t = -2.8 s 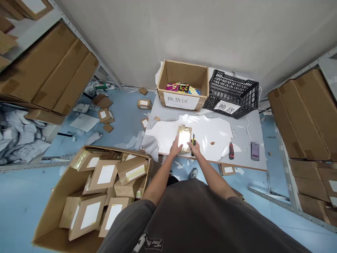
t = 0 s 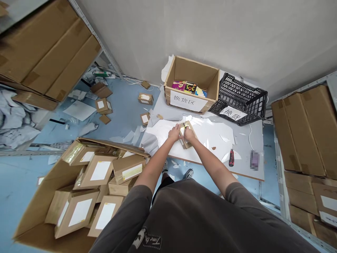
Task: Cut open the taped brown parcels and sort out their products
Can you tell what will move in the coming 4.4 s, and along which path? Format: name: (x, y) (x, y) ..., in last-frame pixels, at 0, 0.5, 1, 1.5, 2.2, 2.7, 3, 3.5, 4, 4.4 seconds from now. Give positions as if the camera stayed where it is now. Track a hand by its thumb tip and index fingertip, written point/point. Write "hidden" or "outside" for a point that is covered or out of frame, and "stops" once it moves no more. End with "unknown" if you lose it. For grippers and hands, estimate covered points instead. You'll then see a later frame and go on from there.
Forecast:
yellow and black utility knife: (186, 131) (189, 132) (197, 145) (199, 151) (202, 158) (200, 151) (202, 155) (201, 159) (207, 159) (206, 150)
left hand: (183, 138)/(181, 125) (185, 138)/(181, 125) (185, 138)/(181, 124) (185, 138)/(180, 125) (187, 148)/(192, 143) (187, 146)/(191, 142) (187, 146)/(192, 142) (187, 149)/(192, 143) (191, 144)/(193, 141) (189, 142)/(194, 137)
right hand: (184, 130)/(186, 129) (182, 134)/(186, 129) (187, 142)/(190, 141) (193, 149)/(195, 149) (199, 153)/(198, 154) (196, 146)/(196, 149) (196, 148)/(198, 151) (195, 152)/(197, 155) (202, 152)/(203, 156) (199, 149)/(199, 148)

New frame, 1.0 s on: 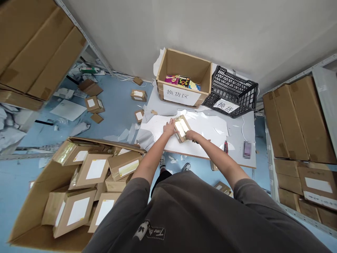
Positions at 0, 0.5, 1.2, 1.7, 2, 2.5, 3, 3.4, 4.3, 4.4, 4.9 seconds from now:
small taped brown parcel: (182, 129) (182, 129) (181, 130) (179, 132) (179, 132) (179, 133) (179, 134) (178, 133) (178, 135) stops
yellow and black utility knife: (192, 138) (194, 144) (197, 151) (195, 144) (197, 148) (196, 152) (201, 151) (201, 143) (201, 138) (202, 137) (191, 143)
left hand: (180, 133)/(175, 119) (180, 132)/(175, 119) (182, 141)/(186, 137) (182, 140)/(186, 135) (182, 140)/(186, 135) (182, 143)/(187, 137) (186, 138)/(188, 134) (184, 136)/(188, 131) (184, 138)/(188, 135) (184, 138)/(188, 135) (174, 134)/(178, 129)
right hand: (182, 136)/(185, 135) (188, 142)/(190, 142) (193, 146)/(193, 147) (191, 140)/(191, 142) (191, 141)/(193, 144) (190, 145)/(192, 148) (197, 144)/(198, 149) (193, 143)/(194, 141) (194, 139)/(194, 137) (196, 138)/(196, 136) (184, 141)/(189, 141)

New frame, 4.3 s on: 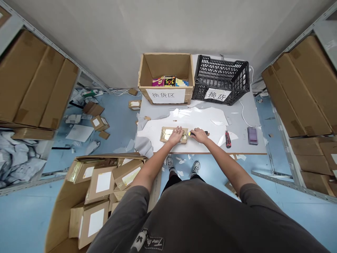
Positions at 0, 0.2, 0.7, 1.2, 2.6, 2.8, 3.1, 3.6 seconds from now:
yellow and black utility knife: (198, 134) (199, 132) (188, 140) (183, 128) (191, 141) (188, 143) (189, 145) (193, 147)
left hand: (180, 137)/(184, 133) (180, 137)/(184, 134) (169, 135)/(172, 130) (168, 136)/(166, 133) (174, 141)/(176, 132) (175, 142)/(176, 132) (175, 142)/(176, 133) (175, 136)/(178, 128)
right hand: (190, 136)/(190, 134) (192, 135)/(192, 133) (180, 140)/(186, 139) (176, 128)/(181, 127) (182, 138)/(185, 140) (180, 139)/(184, 141) (179, 140)/(184, 142) (187, 142)/(189, 146)

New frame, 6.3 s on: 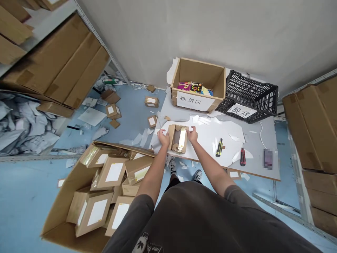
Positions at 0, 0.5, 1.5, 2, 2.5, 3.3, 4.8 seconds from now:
small taped brown parcel: (178, 139) (181, 139) (178, 138) (180, 139) (181, 140) (171, 135) (171, 135)
white foam wrapping sheet: (177, 138) (177, 138) (177, 138) (180, 136) (179, 137) (201, 136) (201, 141)
left hand: (167, 133)/(167, 129) (181, 142)/(179, 145) (179, 154)/(182, 153) (181, 151)/(184, 150) (180, 152)/(182, 152) (191, 139)/(190, 134) (208, 149)/(208, 146)
right hand: (186, 130)/(190, 127) (192, 142)/(194, 130) (184, 132)/(179, 123) (180, 143)/(184, 137) (180, 141)/(182, 139) (207, 139)/(205, 137) (204, 142)/(204, 143)

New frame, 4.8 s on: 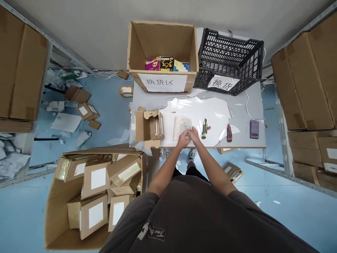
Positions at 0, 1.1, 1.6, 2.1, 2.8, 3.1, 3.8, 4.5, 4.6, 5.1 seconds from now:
yellow product box with green print: (183, 128) (183, 128) (183, 130) (183, 117) (185, 102) (188, 98) (192, 103) (192, 99) (187, 93) (193, 96)
left hand: (191, 136)/(191, 132) (164, 139)/(164, 136) (180, 135)/(178, 128) (182, 134)/(179, 120) (182, 130)/(185, 117) (179, 128)/(184, 115) (190, 134)/(159, 111) (192, 132)/(199, 116) (191, 129)/(187, 108) (203, 129)/(192, 109)
right hand: (186, 129)/(186, 129) (209, 130)/(212, 127) (186, 132)/(189, 132) (189, 121)/(191, 116) (195, 127)/(191, 115) (197, 134)/(199, 113) (209, 119)/(220, 91) (221, 132)/(225, 104) (216, 140)/(216, 110) (213, 122)/(215, 102)

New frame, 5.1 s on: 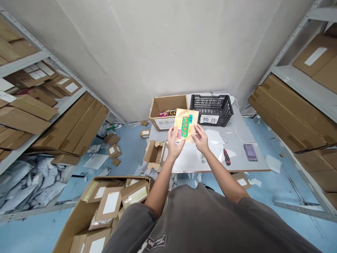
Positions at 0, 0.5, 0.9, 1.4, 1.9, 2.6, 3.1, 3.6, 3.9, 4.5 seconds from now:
small taped brown parcel: (155, 154) (155, 154) (155, 154) (155, 154) (155, 154) (155, 154) (153, 160) (162, 155) (164, 152) (238, 160)
white foam wrapping sheet: (190, 157) (190, 157) (190, 157) (190, 157) (190, 155) (187, 156) (153, 149) (158, 149) (161, 148) (229, 150)
yellow product box with green print: (186, 125) (178, 114) (178, 105) (182, 112) stops
left hand: (185, 138)/(177, 127) (179, 126)/(178, 118) (172, 110)/(172, 105) (175, 119)/(175, 113) (184, 161)/(184, 155) (179, 158)/(183, 158) (145, 160)/(148, 156) (155, 166)/(156, 163) (158, 164)/(160, 165) (226, 174)/(227, 174)
right hand: (191, 134)/(193, 124) (183, 117)/(182, 110) (176, 103)/(176, 99) (184, 114)/(184, 109) (207, 157)/(205, 153) (189, 160)/(185, 155) (158, 151)/(156, 150) unknown

